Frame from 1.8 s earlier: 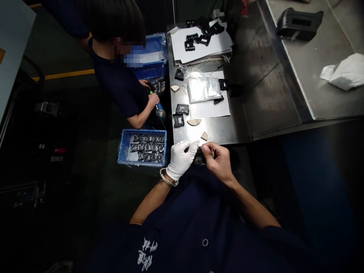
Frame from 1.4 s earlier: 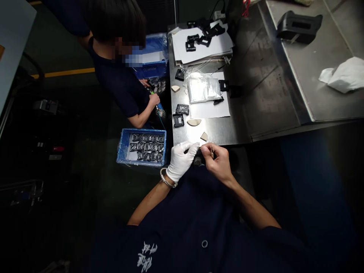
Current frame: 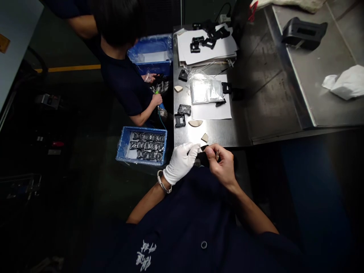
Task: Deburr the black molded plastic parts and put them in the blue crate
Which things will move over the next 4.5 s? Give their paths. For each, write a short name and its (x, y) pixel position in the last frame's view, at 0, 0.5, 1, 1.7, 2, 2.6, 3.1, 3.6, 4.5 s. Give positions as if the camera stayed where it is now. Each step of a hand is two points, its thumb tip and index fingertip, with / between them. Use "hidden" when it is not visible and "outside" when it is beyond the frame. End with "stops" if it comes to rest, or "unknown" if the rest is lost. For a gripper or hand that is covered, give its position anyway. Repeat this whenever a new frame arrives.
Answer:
black molded plastic part: (201, 152) (201, 155) (204, 156) (203, 156) (204, 157) (203, 157) (203, 158) (204, 159) (202, 152)
thin metal deburring tool: (217, 155) (217, 154) (218, 154) (217, 154) (218, 156) (218, 156) (217, 158) (219, 157) (229, 156)
left hand: (199, 146)/(199, 154) (203, 152)/(201, 158) (204, 153)/(201, 158) (204, 151)/(200, 158) (205, 152)/(201, 159) (203, 149)/(200, 156) (203, 150)/(197, 159) (206, 156)/(201, 161) (189, 143)/(199, 152)
right hand: (207, 150)/(207, 157) (208, 150)/(208, 158) (208, 150)/(208, 158) (208, 150)/(207, 158) (208, 150)/(210, 160) (208, 150)/(206, 157) (207, 152)/(206, 160) (209, 152)/(208, 161) (215, 151)/(211, 157)

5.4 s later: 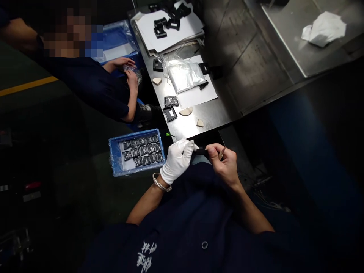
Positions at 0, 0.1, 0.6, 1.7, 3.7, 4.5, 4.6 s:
black molded plastic part: (200, 152) (195, 154) (186, 153) (201, 128) (180, 132) (173, 141) (173, 141)
thin metal deburring tool: (221, 153) (220, 155) (209, 152) (218, 124) (217, 104) stops
left hand: (195, 145)/(197, 151) (200, 153)/(195, 153) (189, 149)/(186, 153) (190, 118)/(196, 129) (174, 132)/(183, 142) (171, 140)/(177, 147) (171, 140)/(177, 148)
right hand: (209, 149)/(205, 154) (207, 150)/(204, 156) (195, 149)/(194, 156) (210, 119)/(210, 128) (192, 85)/(193, 78) (192, 80)/(194, 80) (192, 80)/(194, 80)

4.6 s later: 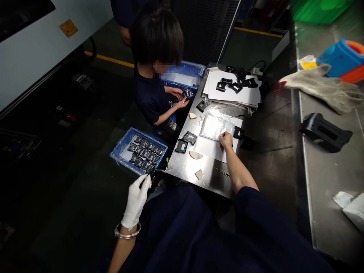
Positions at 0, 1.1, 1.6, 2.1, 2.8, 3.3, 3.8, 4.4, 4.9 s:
black molded plastic part: (151, 179) (149, 170) (151, 172) (151, 171) (172, 176) (171, 178) (172, 178) (173, 178) (165, 180)
small clear plastic bag: hidden (215, 128) (214, 129) (209, 158) (197, 192) (194, 197) (189, 198) (176, 210) (172, 204)
left hand: (150, 177)/(150, 186) (155, 171)/(150, 167) (156, 172)/(152, 167) (156, 171)/(155, 168) (162, 168)/(167, 180) (164, 166)/(164, 181) unknown
right hand: (219, 134)/(221, 136) (217, 134)/(220, 134) (220, 135)/(221, 132) (216, 148)/(216, 151) (199, 181)/(197, 186) (195, 184)/(197, 192) (187, 184)/(187, 188) (174, 194)/(175, 194) (167, 195)/(166, 190)

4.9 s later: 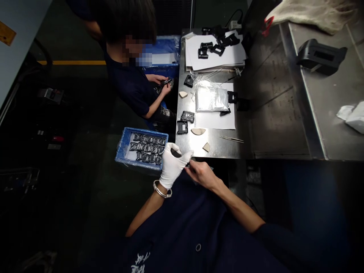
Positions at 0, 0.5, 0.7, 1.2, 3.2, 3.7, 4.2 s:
black molded plastic part: (181, 155) (185, 158) (185, 152) (187, 159) (191, 152) (195, 152) (191, 152)
small clear plastic bag: (195, 174) (194, 175) (198, 175) (200, 178) (201, 183) (211, 183) (208, 183)
left hand: (190, 151)/(178, 151) (177, 141)/(178, 140) (198, 152)/(184, 139) (177, 136)/(183, 139) (193, 144)/(189, 141) (203, 168)/(188, 132) (197, 156)/(186, 135)
right hand: (186, 168)/(184, 165) (188, 167)/(186, 163) (190, 164)/(193, 168) (191, 169)/(189, 167) (193, 160)/(196, 167) (201, 152)/(202, 160) (198, 155)/(197, 163)

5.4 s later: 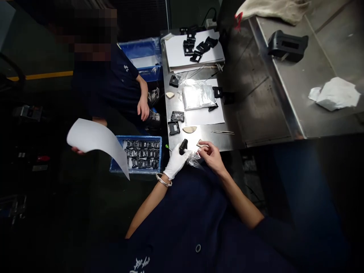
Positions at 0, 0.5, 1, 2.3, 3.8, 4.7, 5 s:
black molded plastic part: (183, 147) (182, 145) (188, 153) (182, 156) (174, 143) (180, 153) (183, 154)
small clear plastic bag: (194, 157) (189, 156) (196, 148) (185, 156) (174, 140) (180, 152) (184, 153)
left hand: (192, 150)/(188, 143) (187, 149)/(186, 146) (190, 156)/(192, 148) (184, 159)/(185, 156) (171, 144)/(171, 144) (182, 159)/(182, 158) (183, 160)/(183, 152)
right hand: (198, 150)/(199, 145) (190, 160)/(191, 156) (199, 146)/(200, 151) (183, 162)/(184, 164) (182, 167)/(182, 169) (183, 159)/(182, 161) (187, 156)/(186, 158)

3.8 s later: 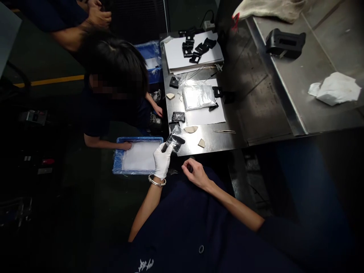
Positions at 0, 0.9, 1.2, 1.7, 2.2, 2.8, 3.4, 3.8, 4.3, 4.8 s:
black molded plastic part: (175, 143) (181, 153) (184, 154) (182, 150) (182, 147) (179, 142) (178, 137) (182, 141) (183, 149) (179, 155)
small clear plastic bag: (175, 140) (181, 151) (185, 153) (183, 150) (182, 148) (179, 144) (178, 140) (182, 142) (184, 150) (181, 157)
left hand: (172, 143)/(172, 144) (183, 158)/(183, 158) (185, 160)/(184, 152) (183, 153)/(184, 152) (181, 149)/(186, 150) (178, 146)/(179, 141) (172, 141)/(178, 138) (181, 147)/(183, 142) (169, 148)/(176, 152) (175, 149)/(177, 149)
right hand: (183, 167)/(184, 169) (184, 158)/(183, 160) (188, 155)/(187, 157) (187, 160)/(187, 164) (184, 162)/(184, 162) (185, 151)/(183, 154) (183, 157)/(182, 154) (186, 152)/(184, 153) (189, 157)/(187, 159) (187, 160)/(189, 160)

